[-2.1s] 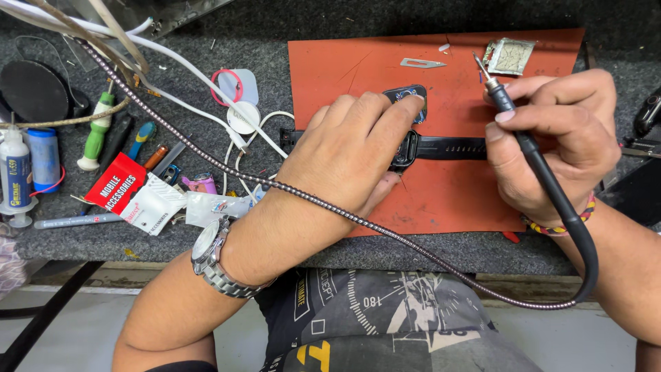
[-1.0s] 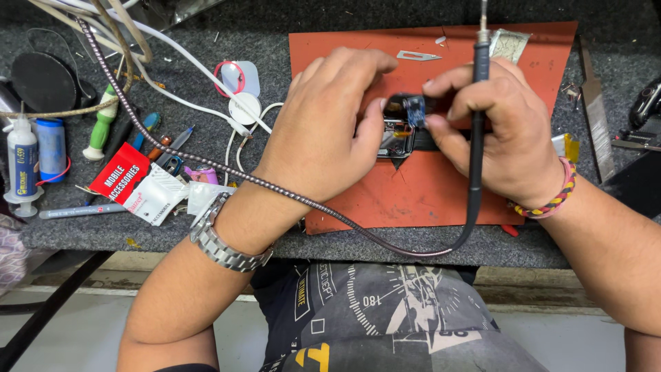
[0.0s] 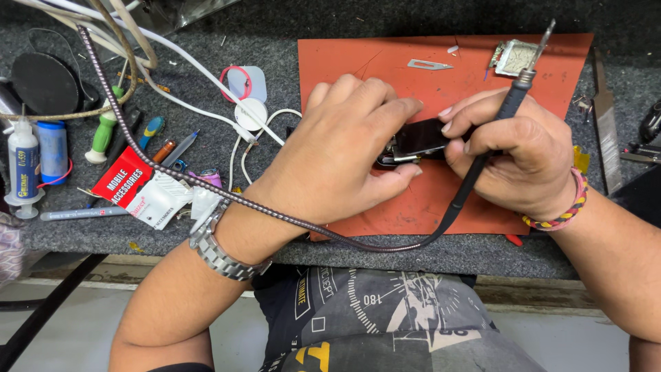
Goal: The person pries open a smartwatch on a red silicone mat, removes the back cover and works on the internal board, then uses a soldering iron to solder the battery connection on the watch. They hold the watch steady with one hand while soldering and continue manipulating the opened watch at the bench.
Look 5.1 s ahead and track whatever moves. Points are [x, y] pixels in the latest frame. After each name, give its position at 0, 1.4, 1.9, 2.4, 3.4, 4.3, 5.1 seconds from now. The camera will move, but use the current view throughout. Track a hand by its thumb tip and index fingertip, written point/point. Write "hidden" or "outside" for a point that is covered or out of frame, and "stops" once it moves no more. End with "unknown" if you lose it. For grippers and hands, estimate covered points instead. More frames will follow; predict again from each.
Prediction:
black soldering iron with braided cord: [500, 122] [520, 134] [508, 139] [540, 123] [504, 146] [518, 136] [541, 142]
smartwatch with black strap: [396, 154] [407, 152] [409, 161] [409, 150] [410, 151] [411, 150] [418, 153]
black watch display cover: [420, 137] [422, 137] [443, 156] [454, 157] [434, 174] [428, 165] [441, 168]
left hand: [409, 175]/[416, 113] [402, 153]/[403, 134] [410, 176]/[417, 160] [404, 185]/[409, 166] [385, 170]/[407, 166] [404, 164]/[403, 155] [421, 184]/[450, 147]
right hand: [445, 139]/[475, 140] [453, 168]/[501, 153] [444, 182]/[496, 157] [481, 166]/[529, 146] [447, 178]/[487, 178] [457, 163]/[502, 154] [470, 169]/[510, 156]

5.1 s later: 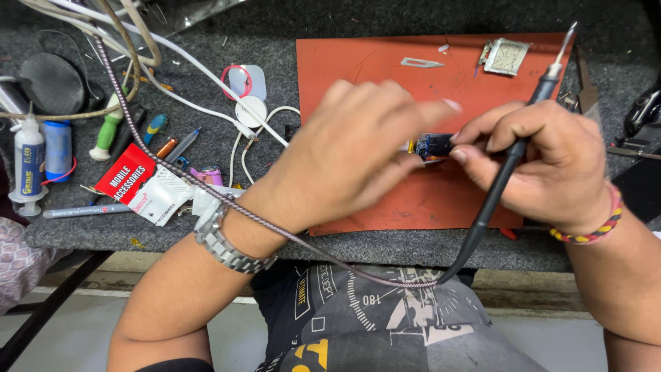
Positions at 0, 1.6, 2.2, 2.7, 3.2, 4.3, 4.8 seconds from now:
smartwatch with black strap: [412, 146] [395, 141] [395, 141] [395, 141] [402, 142] stops
black watch display cover: [435, 160] [420, 163] [420, 163] [419, 166] [422, 177] [413, 168] [413, 172]
right hand: [462, 158]/[499, 144] [485, 143]/[512, 70] [456, 142]/[453, 111] [439, 176]/[437, 155] [449, 181]/[443, 167] [435, 159]/[429, 141] [428, 162]/[422, 138]

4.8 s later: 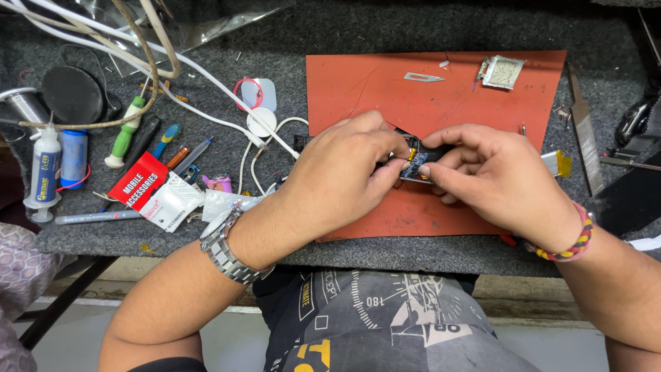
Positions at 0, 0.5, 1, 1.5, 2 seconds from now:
left hand: [399, 166]/[402, 153] [397, 171]/[401, 160] [392, 168]/[390, 160] [389, 166]/[385, 163] [395, 167]/[406, 150]
right hand: [431, 170]/[425, 148] [430, 167]/[427, 157] [428, 168]/[422, 158] [422, 172]/[425, 161] [423, 165]/[453, 148]

